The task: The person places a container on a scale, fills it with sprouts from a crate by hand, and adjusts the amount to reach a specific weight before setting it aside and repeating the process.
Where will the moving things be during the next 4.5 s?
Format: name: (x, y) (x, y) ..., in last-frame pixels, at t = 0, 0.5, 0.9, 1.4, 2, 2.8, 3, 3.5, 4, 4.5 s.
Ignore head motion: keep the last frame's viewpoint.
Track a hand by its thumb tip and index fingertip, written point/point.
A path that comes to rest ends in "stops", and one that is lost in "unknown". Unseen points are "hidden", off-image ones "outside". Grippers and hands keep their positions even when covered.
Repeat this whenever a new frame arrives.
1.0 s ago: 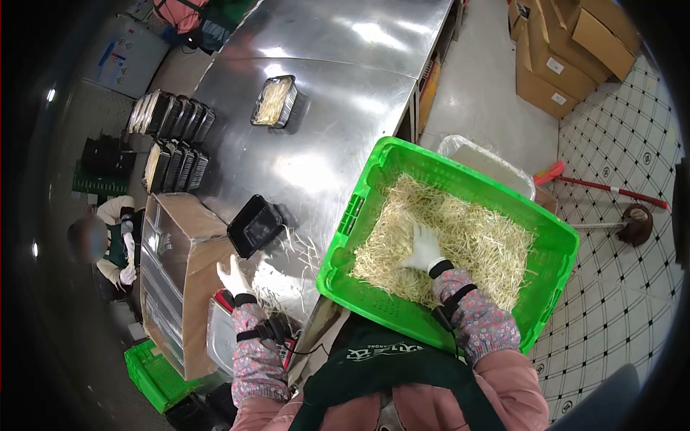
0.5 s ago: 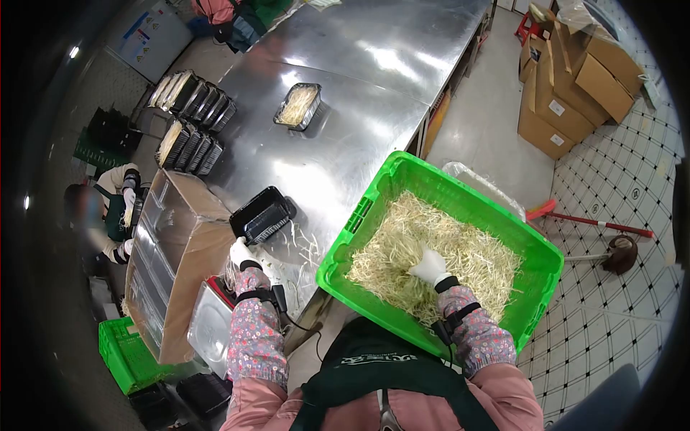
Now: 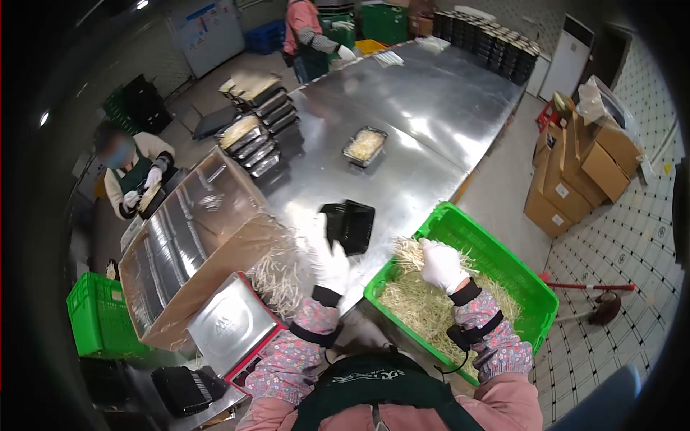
black plastic tray: (348, 226) (234, 300) (214, 319) (217, 315) (206, 320) (211, 316) (203, 320) (210, 315) (204, 316) (204, 316)
handful of sprouts: (420, 255) (225, 304) (214, 322) (222, 310) (207, 321) (216, 311) (207, 320) (219, 312) (201, 317) (201, 317)
left hand: (334, 243)/(320, 214) (219, 316)/(215, 303) (216, 323)/(202, 308) (218, 321)/(207, 307) (188, 330)/(185, 318) (213, 329)/(198, 320) (207, 332)/(189, 322) (215, 319)/(208, 306) (197, 326)/(182, 313) (202, 321)/(190, 308)
right hand: (426, 265)/(424, 245) (223, 308)/(212, 302) (224, 332)/(205, 309) (233, 291)/(236, 290) (214, 315)/(209, 305) (221, 342)/(203, 317) (211, 310)/(197, 290) (236, 299)/(239, 294) (191, 291)/(194, 287) (234, 296)/(215, 275)

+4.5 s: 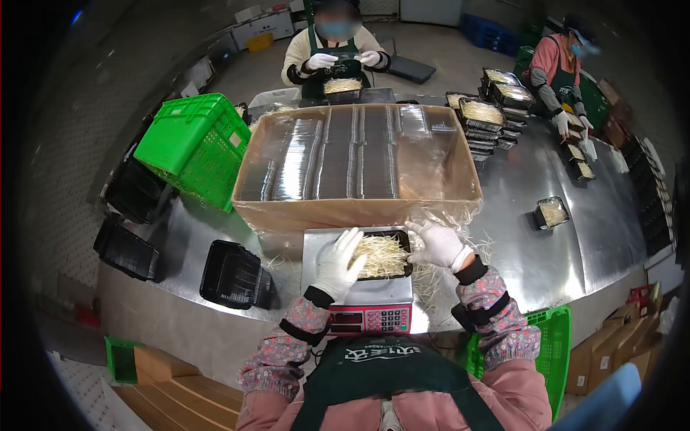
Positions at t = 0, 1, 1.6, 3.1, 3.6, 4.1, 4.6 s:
clear plastic lid: hidden hidden hidden (437, 194) (371, 255) stops
left hand: (359, 255)/(355, 231) (333, 256)/(332, 233) (380, 262)/(377, 241) (348, 274)/(341, 253) (336, 267)/(337, 255) (344, 242)/(343, 238) (344, 249)/(340, 245)
right hand: (412, 257)/(409, 224) (386, 257)/(384, 245) (364, 258)/(380, 237) (476, 211)/(477, 198) (404, 265)/(411, 235) (402, 237)/(413, 237) (403, 243)/(411, 246)

